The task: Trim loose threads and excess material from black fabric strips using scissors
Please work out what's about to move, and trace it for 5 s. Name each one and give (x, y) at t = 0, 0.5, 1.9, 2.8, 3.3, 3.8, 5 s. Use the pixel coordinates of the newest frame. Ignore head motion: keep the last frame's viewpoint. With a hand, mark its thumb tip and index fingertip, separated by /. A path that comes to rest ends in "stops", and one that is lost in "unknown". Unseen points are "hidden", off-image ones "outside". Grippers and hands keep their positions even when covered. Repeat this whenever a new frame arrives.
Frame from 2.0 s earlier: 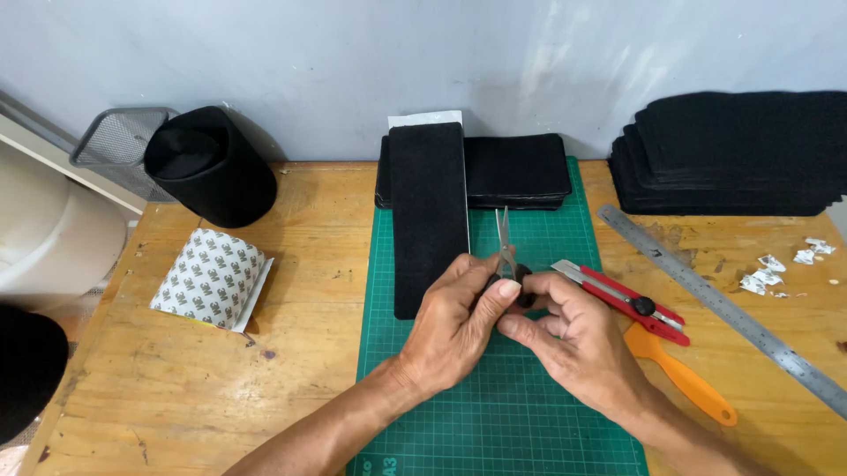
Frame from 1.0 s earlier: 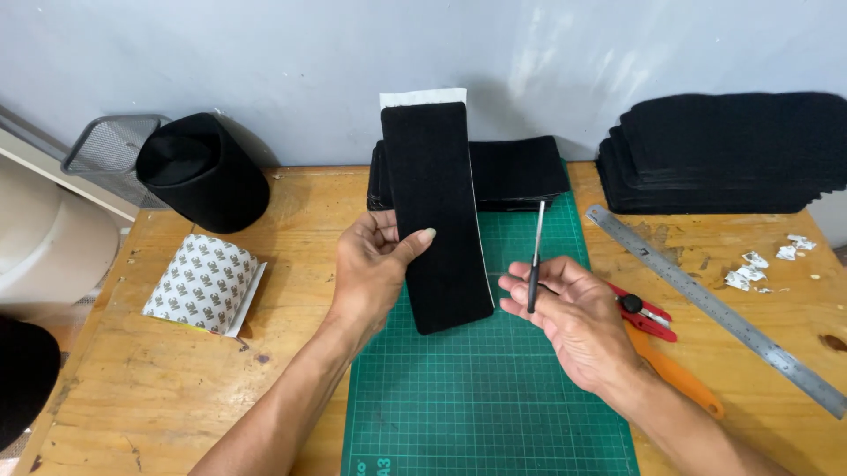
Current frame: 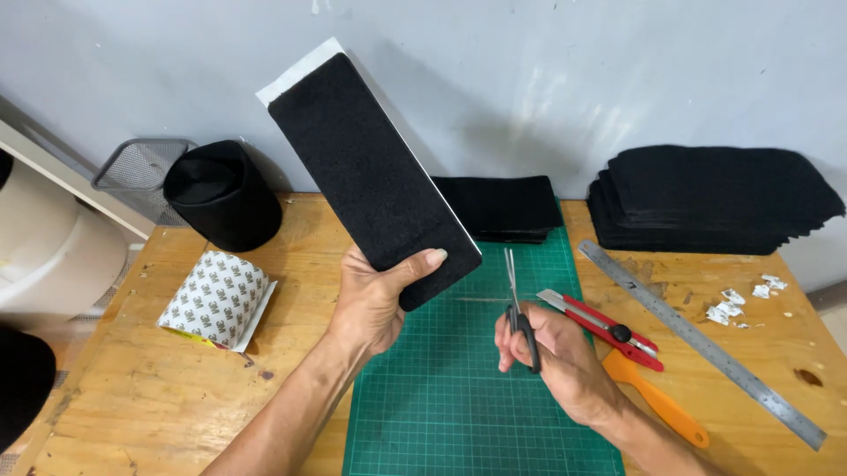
black-handled scissors: (517, 312) (504, 325) (500, 327) (501, 328) (499, 327) stops
black fabric strip with white backing: (373, 178) (389, 186) (394, 192) stops
left hand: (441, 258)/(425, 235) (446, 272)/(433, 250) stops
right hand: (515, 340)/(501, 347) (504, 353)/(491, 359) (498, 352)/(488, 359) (500, 351)/(488, 364) (500, 354)/(489, 362) (497, 354)/(489, 361) (495, 351)/(504, 369)

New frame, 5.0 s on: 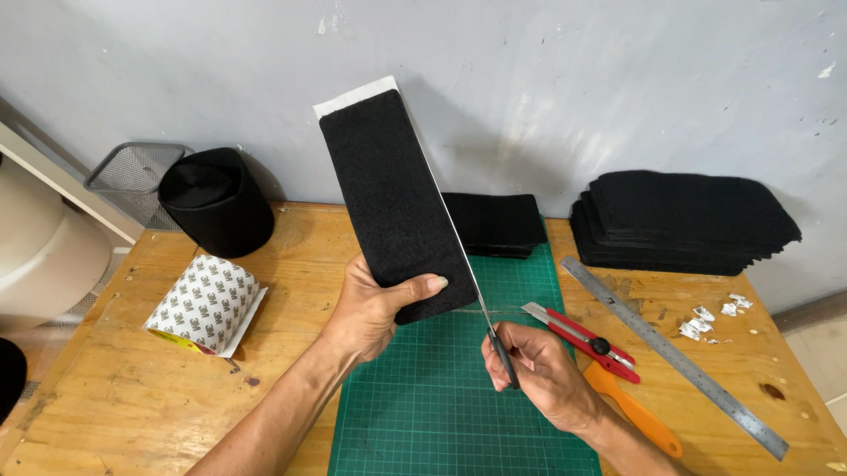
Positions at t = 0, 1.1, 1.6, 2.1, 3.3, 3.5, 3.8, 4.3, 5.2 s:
black-handled scissors: (491, 328) (499, 331) (498, 329) (497, 328) (503, 331) (501, 328) (502, 327) (499, 328) (531, 298)
black fabric strip with white backing: (397, 204) (395, 207) (412, 216) (414, 215) (394, 219) (407, 225) (417, 231) (416, 229) (402, 231)
left hand: (443, 285)/(430, 262) (438, 278)/(425, 257) (451, 294)/(436, 271) (453, 296)/(436, 274) (427, 263)/(423, 252) (439, 274)/(432, 263) (449, 282)/(438, 273) (447, 281)/(438, 269) (432, 266)/(425, 257)
right hand: (488, 357)/(496, 374) (508, 354)/(497, 376) (506, 354)/(491, 373) (498, 350)/(501, 371) (512, 352)/(509, 372) (509, 353)/(497, 372) (506, 352)/(495, 370) (502, 344)/(509, 373) (542, 311)/(527, 346)

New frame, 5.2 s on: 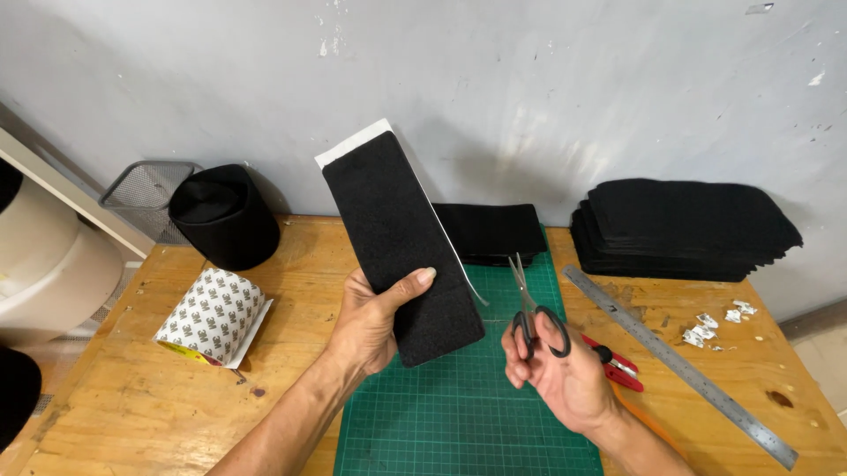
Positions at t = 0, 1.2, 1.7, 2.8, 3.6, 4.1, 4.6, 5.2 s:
black-handled scissors: (529, 307) (502, 338) (547, 296) (506, 340) (505, 340) (507, 341) (505, 339) (544, 323)
black fabric strip with white backing: (401, 243) (416, 252) (412, 253) (423, 264) (417, 260) (422, 264) (425, 267) (409, 266)
left hand: (431, 277)/(424, 268) (447, 291)/(438, 285) (440, 287)/(431, 272) (439, 280)/(433, 281) (443, 282)/(432, 290) (449, 292)/(443, 295) (446, 289)/(440, 290) (426, 272)/(416, 263)
right hand: (541, 319)/(526, 355) (506, 349)/(517, 383) (560, 308)/(542, 344) (504, 359)/(513, 384) (504, 361)/(504, 379) (506, 361)/(515, 384) (507, 354)/(517, 385) (559, 348)/(543, 372)

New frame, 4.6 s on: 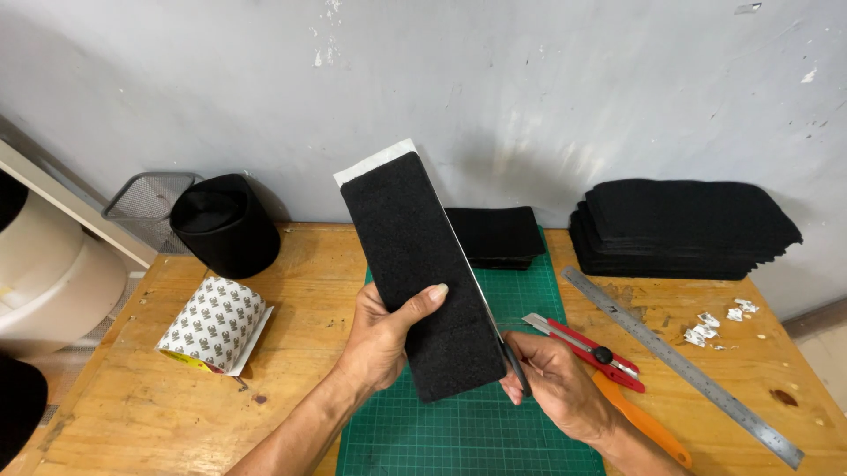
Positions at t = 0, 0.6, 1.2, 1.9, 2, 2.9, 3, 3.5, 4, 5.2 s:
black-handled scissors: (503, 341) (540, 325) (507, 342) stops
black fabric strip with white backing: (421, 271) (405, 271) (423, 277) (429, 283) (430, 286) (422, 280) (424, 280) (427, 283) (426, 289) (427, 300)
left hand: (443, 293)/(437, 294) (423, 276)/(413, 267) (440, 289)/(432, 275) (448, 299)/(439, 288) (447, 298)/(437, 286) (445, 293)/(437, 286) (449, 295)/(438, 289) (448, 299)/(439, 289) (425, 279)/(428, 273) (441, 287)/(434, 277)
right hand: (505, 357)/(516, 387) (554, 350)/(540, 374) (508, 360)/(522, 385) (504, 364)/(515, 382) (504, 364)/(516, 383) (504, 375)/(508, 386) (507, 356)/(519, 388) (507, 358)/(514, 385) (506, 358)/(514, 387) (510, 361)/(523, 391)

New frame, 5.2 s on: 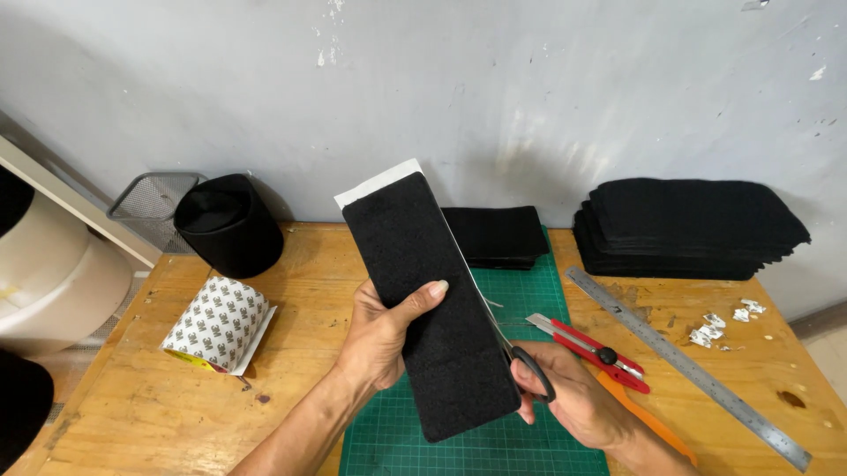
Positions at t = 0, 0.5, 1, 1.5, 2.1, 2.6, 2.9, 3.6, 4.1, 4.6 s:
black-handled scissors: (510, 348) (511, 347) (508, 347) (509, 344) (606, 294) (608, 298) (607, 291) (509, 346) stops
black fabric strip with white backing: (429, 301) (433, 306) (429, 303) (432, 308) (413, 298) (403, 291) (397, 286) (436, 318) (431, 315) (445, 324)
left hand: (443, 289)/(436, 278) (450, 297)/(443, 287) (447, 296)/(440, 284) (439, 287)/(436, 277) (421, 272)/(415, 264) (412, 266)/(407, 259) (406, 262)/(400, 252) (444, 294)/(433, 276) (441, 288)/(429, 271) (456, 303)/(450, 290)
right hand: (513, 363)/(526, 393) (505, 361)/(514, 394) (505, 366)/(521, 398) (510, 361)/(511, 389) (633, 325)/(577, 347) (648, 333)/(575, 361) (635, 321)/(588, 351) (510, 361)/(524, 392) (510, 367)/(531, 397) (506, 363)/(514, 387)

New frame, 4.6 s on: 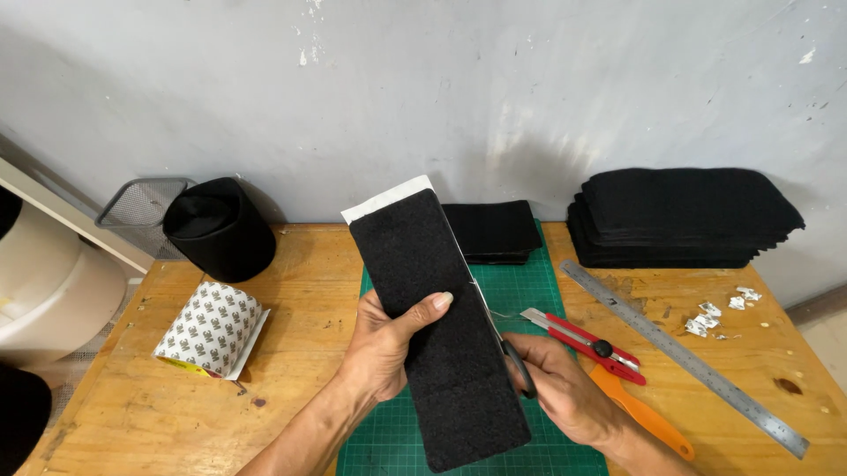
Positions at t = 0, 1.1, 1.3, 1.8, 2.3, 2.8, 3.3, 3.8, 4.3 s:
black-handled scissors: (503, 342) (498, 340) (497, 340) (564, 288) (503, 341) stops
black fabric strip with white backing: (437, 323) (436, 323) (438, 324) (423, 321) (436, 327) (443, 335) (446, 341) (447, 347) (448, 349)
left hand: (448, 301)/(442, 288) (448, 303)/(438, 295) (444, 301)/(436, 287) (426, 284)/(415, 277) (438, 292)/(429, 283) (444, 298)/(429, 290) (452, 307)/(439, 297) (459, 314)/(444, 304) (458, 317)/(444, 304)
right hand: (500, 360)/(508, 383) (496, 353)/(511, 390) (496, 351)/(513, 390) (581, 308)/(559, 343) (510, 360)/(521, 387) (502, 358)/(495, 381) (498, 355)/(513, 384) stops

